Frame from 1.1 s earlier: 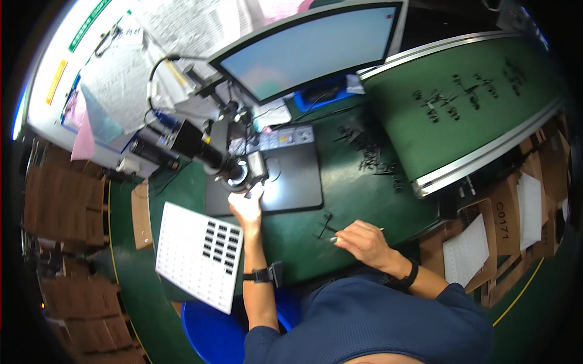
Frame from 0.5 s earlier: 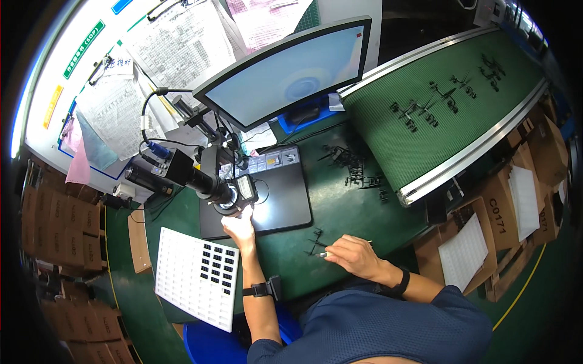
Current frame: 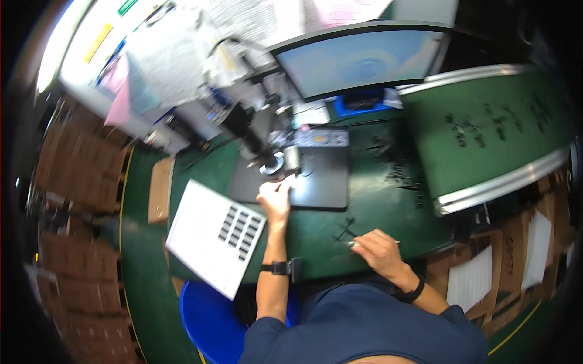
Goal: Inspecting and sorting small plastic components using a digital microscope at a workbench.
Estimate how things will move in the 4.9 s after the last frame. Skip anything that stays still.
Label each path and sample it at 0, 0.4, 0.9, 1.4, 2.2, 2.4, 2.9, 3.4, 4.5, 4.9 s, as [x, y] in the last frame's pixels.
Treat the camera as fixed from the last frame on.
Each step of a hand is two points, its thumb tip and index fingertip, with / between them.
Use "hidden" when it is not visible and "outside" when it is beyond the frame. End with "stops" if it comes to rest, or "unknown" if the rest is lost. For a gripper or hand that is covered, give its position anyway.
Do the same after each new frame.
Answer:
small craft knife with taped handle: [354, 244] [363, 240] [361, 233] [360, 235] [354, 243] [357, 242] [353, 241] [344, 249] [332, 257] [330, 256]
black branched plastic sprue: [346, 230] [346, 230] [346, 230] [348, 228] [338, 236] [341, 240] [331, 231] hidden hidden hidden
small black plastic component: hidden [247, 225] [245, 242] [244, 258] stops
small black plastic component: hidden hidden hidden hidden hidden [331, 240] [300, 237] [312, 254] [321, 256] [320, 255]
left hand: [286, 182]/[281, 180] [251, 231]/[248, 226] [245, 258]/[242, 255] [240, 259]/[234, 254] [292, 239]/[292, 229] [326, 237]/[331, 233] [298, 239]/[303, 234] [312, 255]/[308, 245] [326, 257]/[323, 247] [323, 255]/[321, 247]
right hand: [356, 248]/[358, 240] [365, 242]/[366, 235] [362, 235]/[364, 227] [362, 238]/[364, 230] [345, 242]/[346, 238] [341, 250]/[342, 252] [326, 241]/[327, 237] [333, 256]/[337, 240] [334, 261]/[337, 251] [331, 260]/[335, 249]

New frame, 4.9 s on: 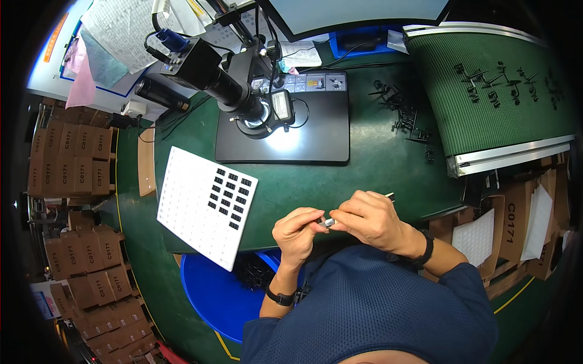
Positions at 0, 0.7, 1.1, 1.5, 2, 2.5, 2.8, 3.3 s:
small craft knife with taped handle: [332, 222] [353, 202] [361, 199] [355, 198] [359, 198] [362, 198] [351, 202] [413, 171]
small black plastic component: [320, 220] [299, 159] hidden hidden hidden [222, 214] hidden hidden
left hand: [323, 219]/[321, 211] [296, 161]/[293, 155] [282, 132]/[275, 128] [280, 132]/[268, 130] [279, 132]/[277, 132] [221, 215]/[219, 215] [227, 219]/[225, 218] [235, 221]/[228, 217]
right hand: [333, 227]/[337, 214] [355, 207]/[358, 197] [361, 204]/[365, 196] [355, 203]/[359, 195] [359, 202]/[362, 195] [363, 201]/[366, 194] [352, 205]/[355, 197] [406, 172]/[411, 160]

